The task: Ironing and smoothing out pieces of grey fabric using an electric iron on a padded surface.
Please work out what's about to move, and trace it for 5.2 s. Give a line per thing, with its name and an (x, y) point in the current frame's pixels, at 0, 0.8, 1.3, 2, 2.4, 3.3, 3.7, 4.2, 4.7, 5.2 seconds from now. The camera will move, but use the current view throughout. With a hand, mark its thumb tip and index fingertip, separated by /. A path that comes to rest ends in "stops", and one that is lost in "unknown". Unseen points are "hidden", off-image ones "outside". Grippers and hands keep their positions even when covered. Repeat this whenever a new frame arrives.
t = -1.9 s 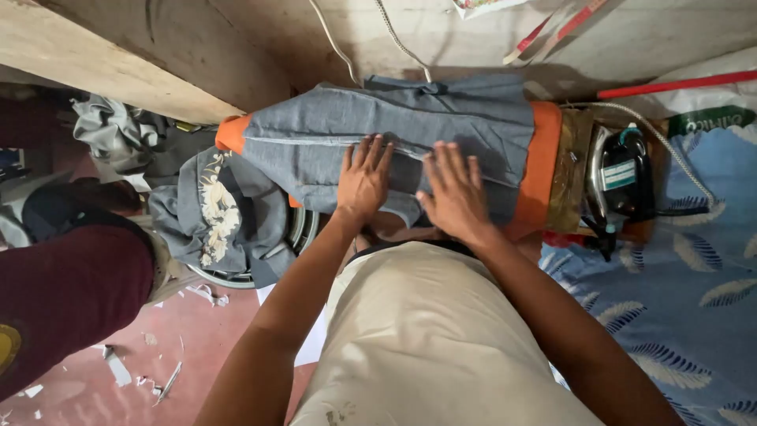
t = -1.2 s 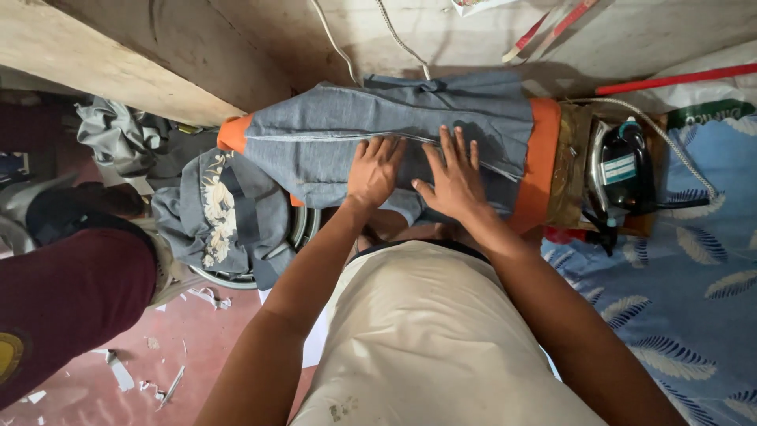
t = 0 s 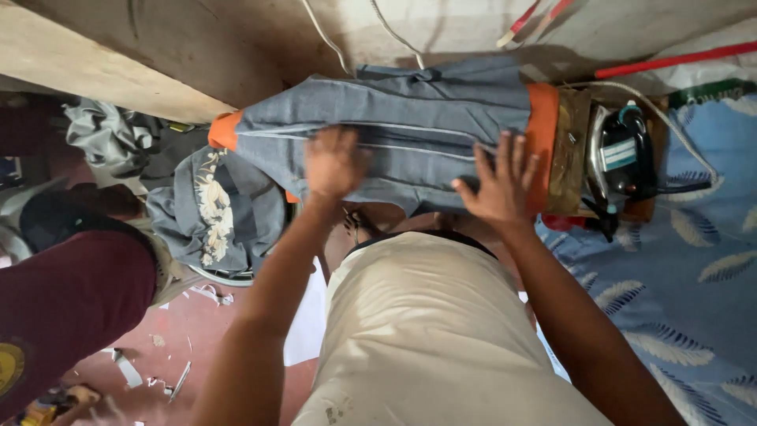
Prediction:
red spray bottle with black nozzle: (584, 222) (587, 223) (626, 240) (554, 199) (443, 164) (355, 168) (559, 226) (589, 225) (597, 213) (597, 213)
left hand: (364, 153)/(353, 140) (363, 165)/(351, 132) (456, 181)/(454, 151) (477, 198)/(485, 161) (341, 159)/(321, 123) (287, 226)/(262, 211) (366, 160)/(350, 126) (441, 150)/(448, 145) (499, 132)/(492, 139) (497, 140)/(491, 149)
right hand: (458, 183)/(477, 146) (583, 218)/(602, 219) (661, 213)/(670, 219) (523, 172)/(535, 180) (400, 159)/(417, 157) (326, 162)/(345, 159) (560, 199)/(582, 185) (593, 219)/(603, 221) (654, 150)/(685, 131) (642, 121)/(639, 115)

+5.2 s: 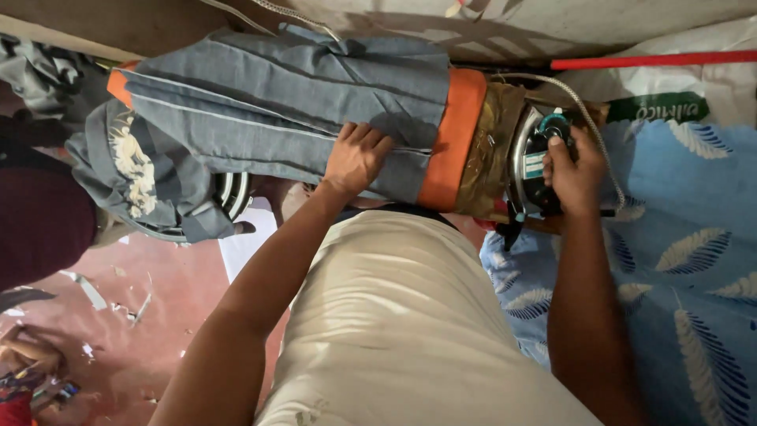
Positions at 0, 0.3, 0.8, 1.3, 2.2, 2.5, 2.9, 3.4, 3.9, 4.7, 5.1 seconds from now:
black and teal electric iron: (543, 162) (555, 165) (483, 176) (472, 174) (416, 157) (391, 149) (357, 139) (314, 123) (391, 146) (387, 155) (355, 137)
left hand: (391, 142)/(387, 149) (397, 138)/(396, 149) (406, 156)/(401, 163) (411, 170)/(409, 167) (333, 143)/(328, 128) (272, 116)/(259, 110) (218, 95)/(183, 81) (218, 95)/(179, 74) (303, 121)/(231, 75) (307, 124)/(232, 75) (284, 114)/(238, 74)
right hand: (556, 138)/(558, 131) (562, 142)/(562, 129) (480, 181)/(483, 155) (455, 178)/(455, 151) (391, 160)/(394, 140) (363, 156)/(368, 134) (330, 144)/(335, 125) (279, 137)/(295, 114) (369, 162)/(380, 136) (367, 166)/(383, 153) (330, 150)/(339, 128)

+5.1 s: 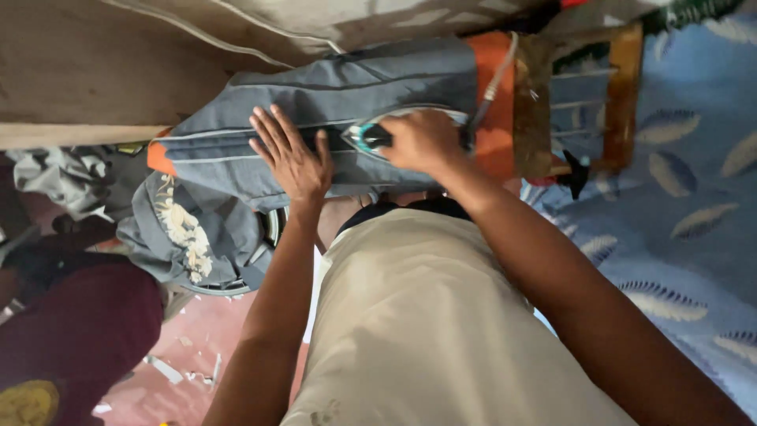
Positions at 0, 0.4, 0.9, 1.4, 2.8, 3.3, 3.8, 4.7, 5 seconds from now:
black and teal electric iron: (397, 134) (425, 132) (481, 144) (563, 173) (328, 152) (339, 149) (301, 148) (203, 147) (212, 166)
left hand: (324, 134)/(274, 109) (377, 162)/(361, 123) (386, 167)/(368, 126) (425, 168)/(421, 118) (259, 150)/(208, 155) (225, 153)/(186, 155) (193, 154)/(163, 147) (187, 221)/(156, 220) (163, 205)/(132, 195)
right hand: (383, 152)/(384, 129) (409, 147)/(412, 122) (465, 149)/(482, 135) (547, 170)/(566, 161) (323, 161)/(325, 140) (338, 164)/(342, 139) (300, 158)/(308, 141) (197, 157)/(199, 135) (215, 174)/(204, 163)

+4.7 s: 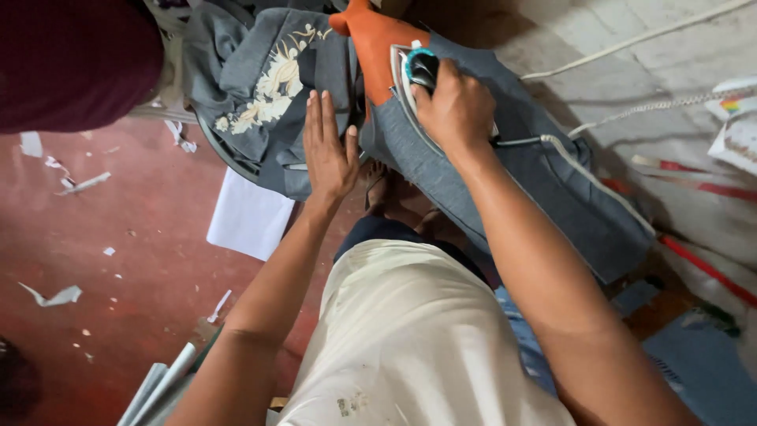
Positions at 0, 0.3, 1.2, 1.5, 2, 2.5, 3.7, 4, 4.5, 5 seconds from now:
black and teal electric iron: (433, 90) (427, 115) (545, 240) (522, 207) (472, 140) (530, 216) (454, 110) (442, 105) (547, 229) (542, 230)
left hand: (351, 125)/(328, 94) (386, 114)/(369, 74) (481, 160)/(454, 90) (465, 136)/(446, 73) (403, 79)/(375, 34) (419, 110)/(404, 88) (396, 70)/(393, 47) (386, 77)/(394, 37) (488, 147)/(476, 80) (484, 157)/(476, 77)
right hand: (417, 88)/(445, 79) (423, 123)/(425, 106) (534, 247)/(552, 239) (502, 214)/(523, 196) (443, 142)/(468, 126) (510, 224)/(534, 200) (431, 111)/(442, 101) (422, 97)/(426, 87) (525, 240)/(549, 215) (521, 237)/(542, 219)

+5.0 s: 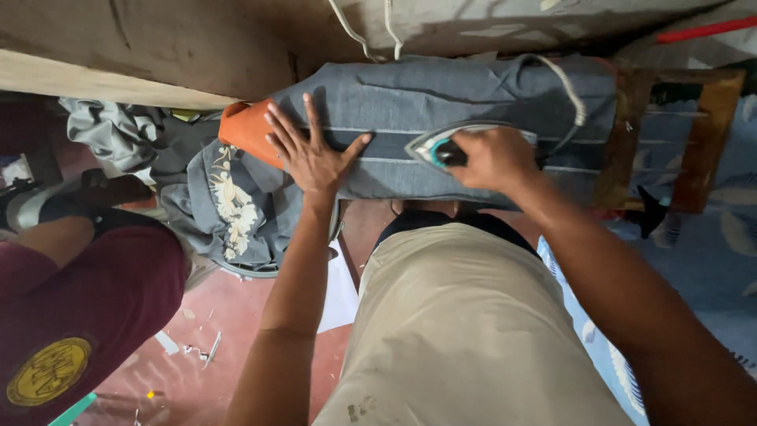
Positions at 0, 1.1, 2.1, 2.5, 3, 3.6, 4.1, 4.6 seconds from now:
black and teal electric iron: (466, 151) (295, 121) (366, 137) (420, 152) (314, 146) (470, 159) (635, 189) (636, 218)
grey garment with dark seam stripe: (444, 128) (444, 128) (444, 128) (444, 128) (444, 128) (444, 128) (410, 131) (427, 126)
left hand: (372, 138)/(304, 95) (270, 143)/(233, 133) (321, 141)/(292, 120) (336, 142)/(296, 118) (249, 153)/(211, 137) (365, 133)/(326, 100) (302, 117)/(256, 86) (474, 160)/(461, 97)
right hand: (454, 171)/(457, 143) (280, 135)/(289, 108) (347, 144)/(365, 125) (415, 164)/(427, 147) (290, 165)/(294, 148) (456, 177)/(465, 155) (624, 198)/(659, 187) (630, 228)/(642, 208)

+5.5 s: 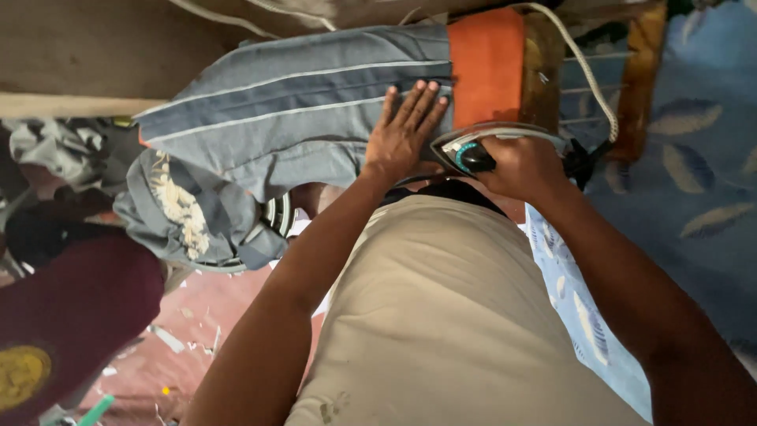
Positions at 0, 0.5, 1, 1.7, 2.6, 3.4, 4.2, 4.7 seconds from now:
black and teal electric iron: (490, 154) (458, 147) (398, 146) (331, 146) (435, 157) (339, 141) (489, 171) (530, 167)
grey garment with dark seam stripe: (307, 106) (300, 114) (300, 114) (300, 114) (300, 114) (300, 114) (300, 114) (338, 112)
left hand: (438, 173)/(447, 99) (305, 148)/(262, 116) (293, 154)/(246, 114) (264, 146)/(257, 123) (278, 152)/(257, 119) (274, 155)/(239, 117) (293, 162)/(270, 128) (461, 146)/(449, 99)
right hand: (471, 169)/(483, 149) (443, 164)/(458, 149) (384, 156)/(394, 145) (310, 169)/(314, 134) (423, 179)/(434, 153) (321, 161)/(326, 132) (474, 173)/(507, 158) (525, 188)/(550, 169)

